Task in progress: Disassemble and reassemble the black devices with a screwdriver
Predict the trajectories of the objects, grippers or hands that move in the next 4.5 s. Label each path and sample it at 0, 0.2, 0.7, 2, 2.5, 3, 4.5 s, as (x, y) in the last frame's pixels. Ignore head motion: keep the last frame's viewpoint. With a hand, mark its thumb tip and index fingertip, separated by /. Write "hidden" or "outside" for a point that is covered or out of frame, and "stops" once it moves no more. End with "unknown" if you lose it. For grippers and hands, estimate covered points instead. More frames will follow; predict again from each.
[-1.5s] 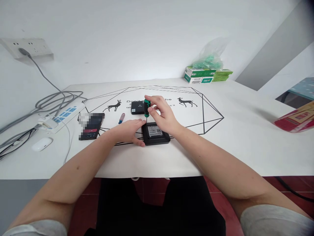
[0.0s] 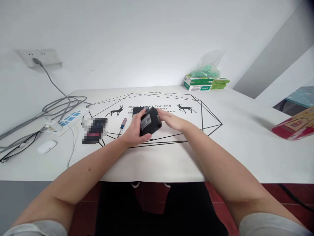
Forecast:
black square device: (150, 122) (145, 119) (158, 121) (159, 115) (159, 112) stops
green and black screwdriver: (177, 123) (181, 128) hidden hidden hidden hidden hidden
left hand: (151, 136)/(145, 108) (144, 131)/(137, 104) (147, 129)/(147, 116) (144, 128)/(144, 120) (151, 119)/(143, 109) stops
right hand: (154, 111)/(146, 113) (148, 132)/(142, 105) (160, 132)/(154, 111) (159, 125)/(153, 115) (160, 121)/(156, 114) (162, 121)/(155, 116) (163, 120)/(156, 116)

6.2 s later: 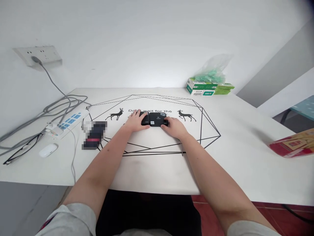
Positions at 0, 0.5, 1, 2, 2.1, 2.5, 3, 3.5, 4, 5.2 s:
black square device: (141, 118) (142, 124) (149, 128) (154, 142) (154, 141) (153, 141) (154, 142) stops
green and black screwdriver: hidden hidden hidden (170, 120) (163, 122) (148, 122) (145, 121) (147, 124) (149, 124) (149, 127)
left hand: (150, 127)/(147, 114) (149, 134)/(148, 121) (154, 135)/(150, 109) (148, 157)/(151, 130) (147, 157)/(150, 130) (147, 156)/(149, 129) (148, 156)/(150, 131) (147, 156)/(151, 129) (148, 158)/(152, 131) (148, 157)/(150, 131)
right hand: (163, 125)/(165, 120) (163, 125)/(164, 120) (164, 121)/(166, 120) (168, 112)/(174, 106) (163, 113)/(168, 106) (143, 119)/(144, 109) (139, 118)/(139, 109) (142, 121)/(142, 113) (146, 119)/(146, 109) (148, 119)/(146, 114)

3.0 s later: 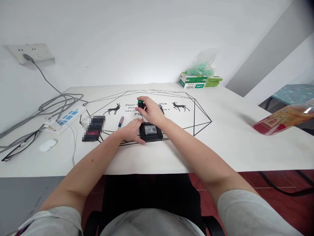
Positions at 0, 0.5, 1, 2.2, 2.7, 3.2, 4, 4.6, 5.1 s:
right hand: (136, 108)/(135, 101) (139, 111)/(138, 104) (143, 109)/(142, 100) (144, 108)/(143, 104) (151, 106)/(142, 106) (144, 109)/(144, 102) (141, 111)/(144, 104) (152, 107)/(144, 105) (145, 110)/(145, 102)

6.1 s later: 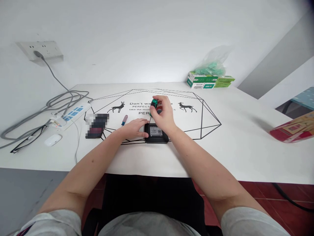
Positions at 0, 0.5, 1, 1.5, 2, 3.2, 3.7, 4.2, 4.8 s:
green and black screwdriver: (152, 112) (153, 111) (153, 113) (151, 116) (150, 119) stops
left hand: (150, 137)/(150, 123) (143, 122)/(144, 124) (146, 131)/(148, 120) (150, 142)/(154, 123) stops
right hand: (152, 107)/(152, 99) (155, 104)/(158, 96) (154, 105)/(156, 98) (149, 112)/(150, 106) (147, 115)/(148, 109) (150, 111)/(145, 114) (145, 116)/(148, 109) (150, 113)/(145, 113) (149, 113)/(144, 110)

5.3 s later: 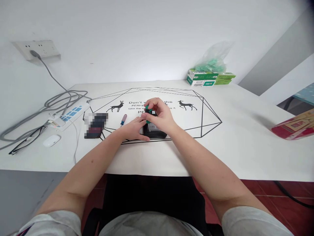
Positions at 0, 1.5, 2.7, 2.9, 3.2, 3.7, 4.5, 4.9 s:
green and black screwdriver: (148, 119) (152, 112) (161, 108) stops
left hand: (150, 140)/(152, 121) (146, 125)/(145, 128) (150, 140)/(153, 121) stops
right hand: (143, 114)/(149, 110) (151, 102)/(157, 95) (160, 101)/(162, 96) (159, 102)/(159, 97) (162, 102)/(157, 99) (153, 103)/(157, 100) (159, 101)/(161, 100) (162, 102)/(158, 97)

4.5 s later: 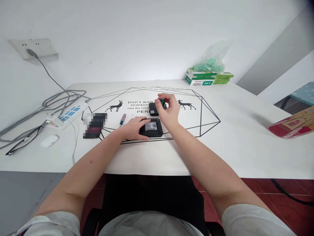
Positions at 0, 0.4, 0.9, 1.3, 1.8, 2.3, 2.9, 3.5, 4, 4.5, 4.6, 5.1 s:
green and black screwdriver: (160, 109) (160, 109) (160, 109) (160, 109) (159, 110) (160, 109) (159, 108) (157, 108) (153, 107) (154, 107) (155, 107) (176, 121)
left hand: (148, 140)/(150, 121) (149, 139)/(151, 121) (149, 140)/(150, 121) (149, 139)/(151, 121) (149, 140)/(150, 121) (149, 139)/(150, 121) (149, 140)/(150, 121) (148, 129)/(148, 119) (143, 121)/(142, 121) (133, 115)/(135, 116) (131, 114)/(133, 114) (126, 114)/(124, 113)
right hand: (158, 100)/(160, 100) (161, 101)/(157, 97) (160, 100)/(157, 99) (159, 101)/(160, 96) (162, 99)/(158, 98) (160, 102)/(158, 95) (159, 102)/(157, 96) (161, 99)/(164, 93) (158, 99)/(162, 94) (159, 99)/(162, 94) (159, 99)/(162, 94) (170, 111)/(170, 107)

